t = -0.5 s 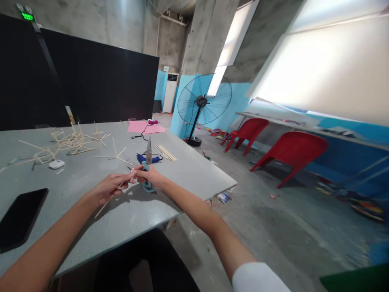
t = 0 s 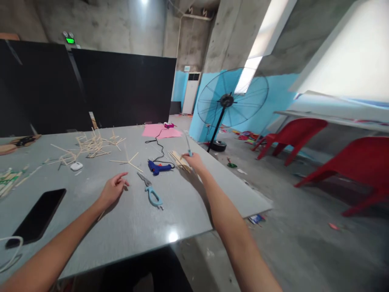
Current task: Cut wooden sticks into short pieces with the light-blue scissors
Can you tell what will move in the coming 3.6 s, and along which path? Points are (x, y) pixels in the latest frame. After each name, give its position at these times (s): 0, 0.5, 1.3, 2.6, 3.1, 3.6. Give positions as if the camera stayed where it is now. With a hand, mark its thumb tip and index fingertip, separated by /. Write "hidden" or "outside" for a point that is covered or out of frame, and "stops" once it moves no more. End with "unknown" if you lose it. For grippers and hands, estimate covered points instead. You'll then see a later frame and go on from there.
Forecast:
light-blue scissors blade: (189, 149) (198, 150) (187, 157) (211, 157) (198, 158) (171, 163)
thin wooden stick: (111, 201) (114, 203) (117, 196) (116, 196) (129, 203) (148, 214)
left hand: (127, 180)/(128, 174) (129, 180)/(133, 179) (128, 175)/(130, 174) (126, 179)/(128, 182) unknown
right hand: (184, 157)/(184, 158) (186, 152)/(186, 157) (183, 157)/(186, 162) (199, 152)/(198, 153) (185, 155)/(185, 155) (165, 164)/(164, 163)

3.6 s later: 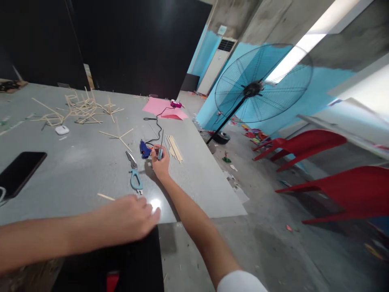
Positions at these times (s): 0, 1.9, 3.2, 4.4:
light-blue scissors blade: (160, 149) (174, 141) (184, 143) (175, 149)
thin wooden stick: (119, 201) hidden (101, 159) (101, 160)
right hand: (153, 150)/(153, 148) (172, 150)/(175, 141) (171, 143)/(172, 142) (174, 153)/(177, 147)

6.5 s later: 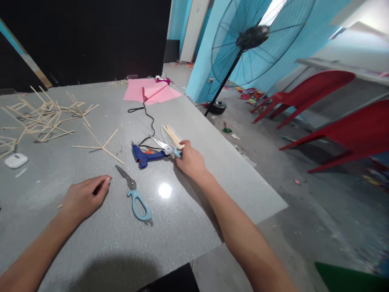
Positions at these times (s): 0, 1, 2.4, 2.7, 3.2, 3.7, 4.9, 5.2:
light-blue scissors blade: (171, 150) (182, 145) (177, 148) (178, 147) (188, 138) (177, 145) (193, 136) (189, 137)
right hand: (180, 158)/(180, 146) (183, 150)/(185, 155) (178, 154)/(182, 157) (178, 152)/(181, 152) (184, 144)/(188, 150) (176, 152)/(179, 155) (183, 140)/(184, 147) (182, 143)/(183, 149)

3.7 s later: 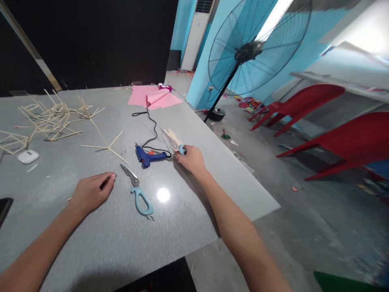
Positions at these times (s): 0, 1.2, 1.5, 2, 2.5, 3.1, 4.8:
light-blue scissors blade: (178, 147) (193, 139) (190, 140) (185, 143) (183, 143) (184, 144) (119, 214)
thin wooden stick: (88, 190) (87, 190) (87, 190) (87, 189) (87, 190) (88, 190) (17, 236)
right hand: (177, 153)/(180, 156) (184, 142)/(185, 149) (183, 145)/(184, 151) (181, 149)/(184, 156) (180, 149)/(182, 156) (183, 151)/(185, 155) (107, 233)/(115, 225)

